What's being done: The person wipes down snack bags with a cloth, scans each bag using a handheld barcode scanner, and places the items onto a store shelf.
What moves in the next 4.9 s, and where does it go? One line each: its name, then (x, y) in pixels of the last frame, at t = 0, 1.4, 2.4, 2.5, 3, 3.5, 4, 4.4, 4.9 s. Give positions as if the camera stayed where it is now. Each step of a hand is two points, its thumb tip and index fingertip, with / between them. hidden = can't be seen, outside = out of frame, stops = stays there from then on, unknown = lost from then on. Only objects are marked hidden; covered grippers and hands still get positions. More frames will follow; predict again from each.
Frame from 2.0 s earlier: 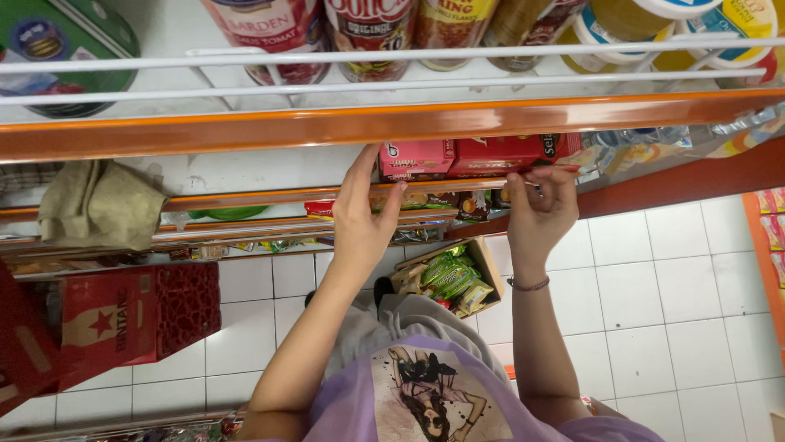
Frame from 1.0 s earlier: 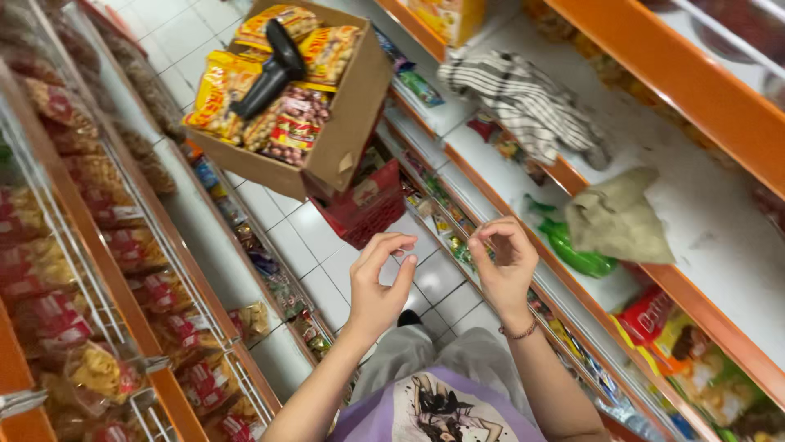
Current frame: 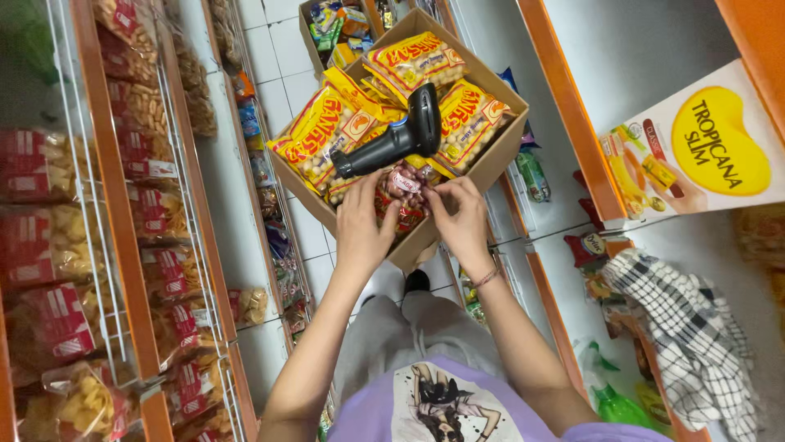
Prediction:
red and brown Lagie chocolate pack: (402, 196) (550, 397) outside outside outside outside outside outside outside
left hand: (397, 204)/(379, 169) outside/(659, 429) outside outside outside outside outside outside outside
right hand: (430, 193)/(435, 191) (527, 413)/(565, 408) outside outside outside outside outside outside outside

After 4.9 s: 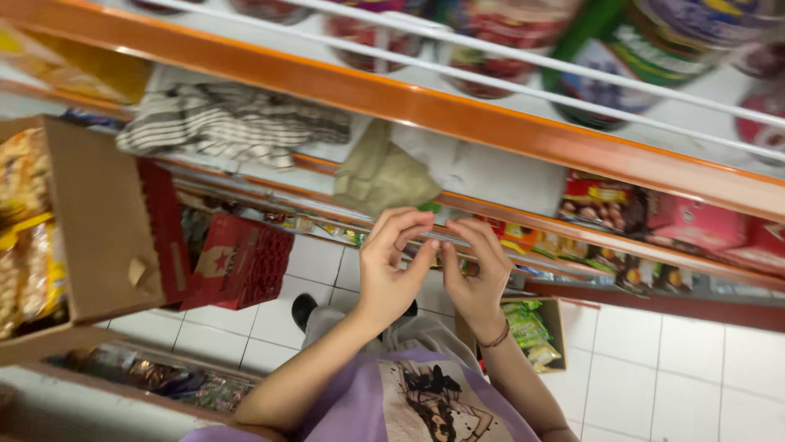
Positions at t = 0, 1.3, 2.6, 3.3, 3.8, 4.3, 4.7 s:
olive green cloth: (383, 172) (383, 172) (383, 172) (383, 172) (407, 176) (468, 274) (466, 284)
yellow Gangsar peanut bag: hidden outside outside (228, 254) (441, 289) (495, 272) (490, 255)
left hand: (433, 242)/(428, 216) outside (30, 253)/(104, 213) (237, 244)/(270, 228) (393, 188)/(376, 187) (467, 320)/(496, 283) (471, 323)/(502, 292)
right hand: (447, 241)/(451, 223) (19, 211)/(18, 204) (171, 188)/(165, 196) (337, 273)/(359, 237) (489, 296)/(495, 276) (492, 292)/(483, 270) (516, 270)/(487, 239)

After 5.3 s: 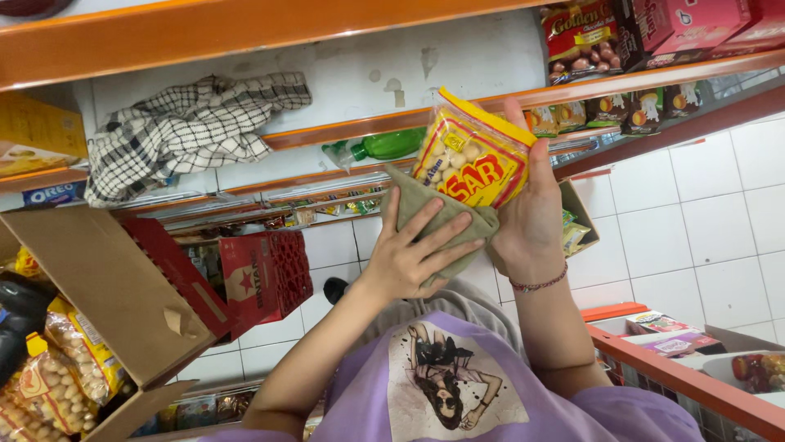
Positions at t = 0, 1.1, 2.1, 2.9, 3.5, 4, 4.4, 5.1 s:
olive green cloth: (439, 227) (426, 246) (215, 323) (104, 317) (129, 347) stops
black and white checkered cloth: (190, 133) (190, 133) (190, 133) (190, 133) (190, 133) (190, 133) (244, 140) (279, 247)
yellow Gangsar peanut bag: (469, 166) (503, 189) (235, 242) (36, 293) (46, 298) (256, 262) (354, 231) (318, 191)
left hand: (456, 273)/(483, 240) (448, 292)/(466, 266) (193, 370)/(184, 342) (66, 380)/(11, 355) (94, 379)/(32, 350) (168, 233)/(126, 190) (234, 184)/(225, 147) (303, 279)/(303, 257)
right hand: (549, 138)/(506, 101) (598, 157)/(558, 111) (251, 197)/(230, 179) (55, 272)/(41, 277) (38, 264)/(29, 234) (293, 245)/(276, 208) (405, 209)/(380, 182) (353, 175)/(320, 165)

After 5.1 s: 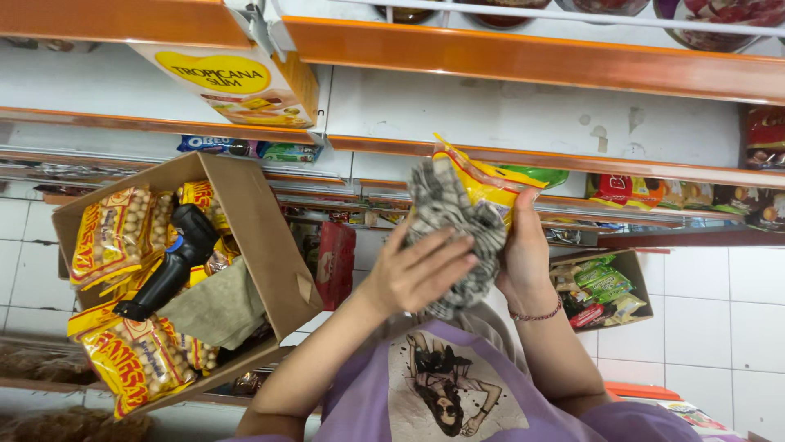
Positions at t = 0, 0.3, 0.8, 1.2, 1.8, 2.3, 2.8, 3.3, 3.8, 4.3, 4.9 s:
black and white checkered cloth: (451, 239) (415, 198) (318, 261) (268, 283) (248, 269) (198, 281) (187, 260) (179, 317) (80, 249) (83, 262) (83, 262)
yellow Gangsar peanut bag: (485, 196) (459, 197) (410, 197) (332, 241) (267, 201) (259, 217) (232, 215) (185, 206) (170, 243) (131, 267) (179, 231)
left hand: (460, 274)/(477, 253) (458, 262)/(442, 213) (325, 273)/(306, 249) (320, 333)/(207, 283) (260, 348)/(253, 347) (196, 342)/(131, 307) (187, 344)/(147, 297) (164, 369)/(140, 346) (79, 270)/outside (96, 324)/(85, 263) (112, 303)/(97, 258)
right hand: (534, 190)/(487, 174) (459, 197)/(430, 195) (507, 161)/(454, 127) (355, 221)/(344, 173) (288, 230)/(284, 201) (267, 265)/(265, 241) (236, 246)/(229, 228) (211, 167)/(182, 146) (173, 273)/(164, 226) (166, 297)/(106, 316) (180, 257)/(184, 224)

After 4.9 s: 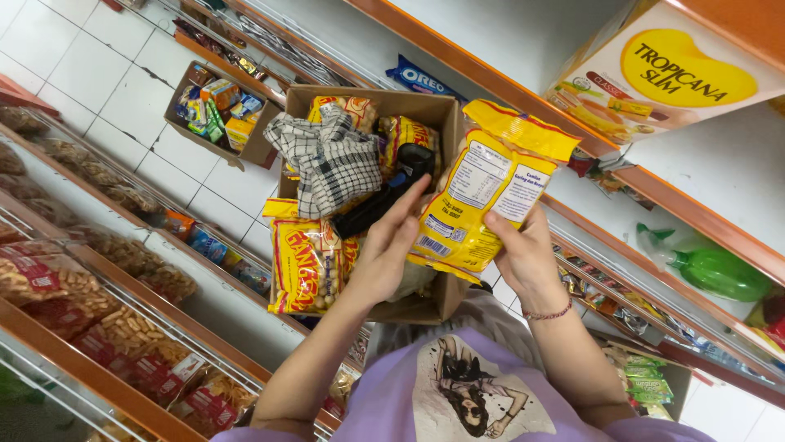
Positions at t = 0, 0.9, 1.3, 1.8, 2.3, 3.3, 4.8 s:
black handheld barcode scanner: (390, 190) (408, 226) (427, 268) (387, 195) (416, 218) stops
yellow Gangsar peanut bag: (491, 190) (527, 180) (517, 166) (523, 185) (568, 215) outside outside
left hand: (423, 227)/(426, 180) (400, 266)/(405, 236) (412, 330)/(426, 277) (399, 235)/(365, 193) (490, 264)/(471, 204) (678, 241)/(719, 189) (685, 185)/(698, 150)
right hand: (488, 216)/(489, 184) (514, 194)/(527, 168) (525, 172)/(520, 146) (514, 194)/(536, 170) (515, 227)/(544, 204) (732, 251)/(777, 229) (731, 191)/(758, 181)

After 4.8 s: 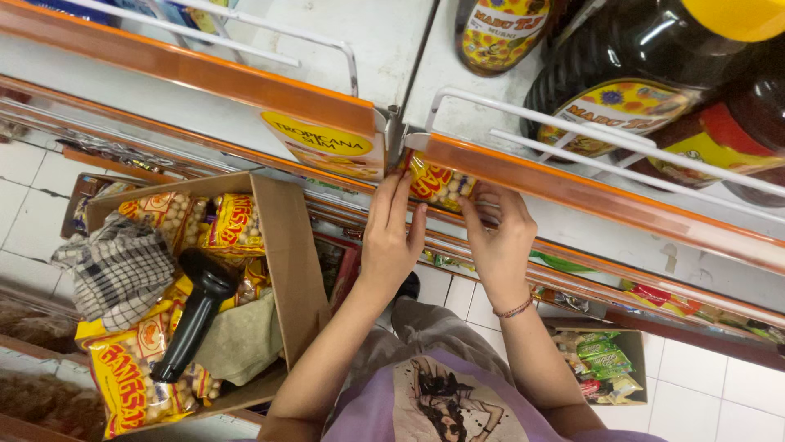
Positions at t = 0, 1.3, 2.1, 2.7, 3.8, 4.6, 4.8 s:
yellow Gangsar peanut bag: (439, 184) outside outside outside outside hidden hidden
yellow Gangsar peanut bag: (137, 372) (164, 316) (114, 333) (208, 324) (463, 213) (459, 204) (459, 201)
left hand: (420, 205)/(407, 174) (109, 356)/(62, 354) outside (56, 339)/(70, 324) (436, 264)/(411, 203) (430, 215)/(430, 178) (432, 214)/(429, 180)
right hand: (463, 200)/(480, 186) (103, 351)/(86, 335) (96, 412)/(85, 330) (158, 428)/(168, 321) (460, 266)/(506, 216) (477, 227)/(496, 198) (480, 225)/(506, 193)

